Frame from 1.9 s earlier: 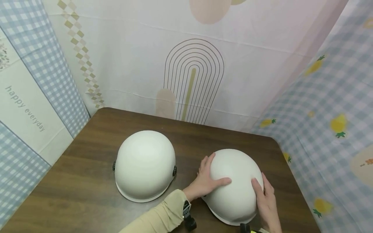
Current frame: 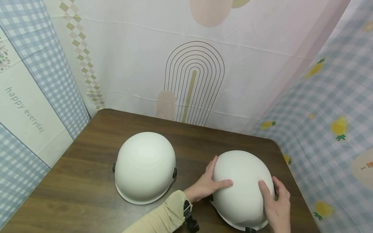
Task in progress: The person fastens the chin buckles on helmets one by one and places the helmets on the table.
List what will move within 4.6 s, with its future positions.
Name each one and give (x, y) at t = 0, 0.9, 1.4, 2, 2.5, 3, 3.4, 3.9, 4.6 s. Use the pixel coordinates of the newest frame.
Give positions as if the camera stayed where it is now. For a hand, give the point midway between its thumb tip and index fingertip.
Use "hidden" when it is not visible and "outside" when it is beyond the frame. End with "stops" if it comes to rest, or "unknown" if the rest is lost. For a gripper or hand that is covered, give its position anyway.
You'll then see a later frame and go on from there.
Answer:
white helmet with chin strap: (242, 190) (245, 189) (247, 189) (249, 190) stops

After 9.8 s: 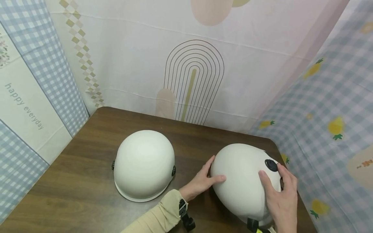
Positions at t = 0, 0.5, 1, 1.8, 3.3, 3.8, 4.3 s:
white helmet with chin strap: (246, 183) (245, 182) (245, 182) (243, 182) hidden (240, 181) (239, 180)

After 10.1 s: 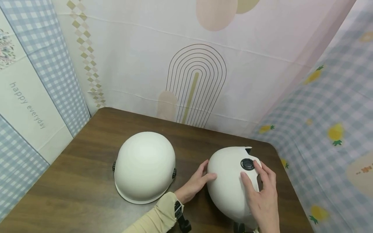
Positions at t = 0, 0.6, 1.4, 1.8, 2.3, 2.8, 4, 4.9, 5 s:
white helmet with chin strap: (235, 184) (234, 185) (232, 186) (229, 185) (228, 183) stops
left hand: (213, 166) (213, 163) (212, 162) (211, 160) (210, 160) stops
right hand: (248, 166) (246, 167) (254, 168) (258, 177) (257, 181) (252, 182) (244, 185) stops

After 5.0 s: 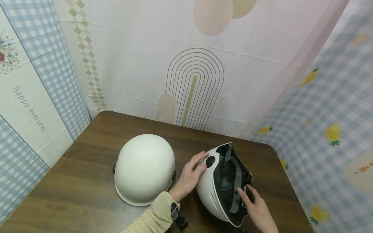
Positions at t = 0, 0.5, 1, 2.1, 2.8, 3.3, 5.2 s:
white helmet with chin strap: (224, 185) (224, 184) (224, 184) (224, 183) (226, 188) (227, 188) (217, 188)
left hand: (209, 158) (206, 158) (203, 160) (199, 161) (210, 163) (213, 172) (201, 175)
right hand: (245, 185) (246, 184) (250, 180) (252, 179) (262, 183) (261, 185) (321, 213)

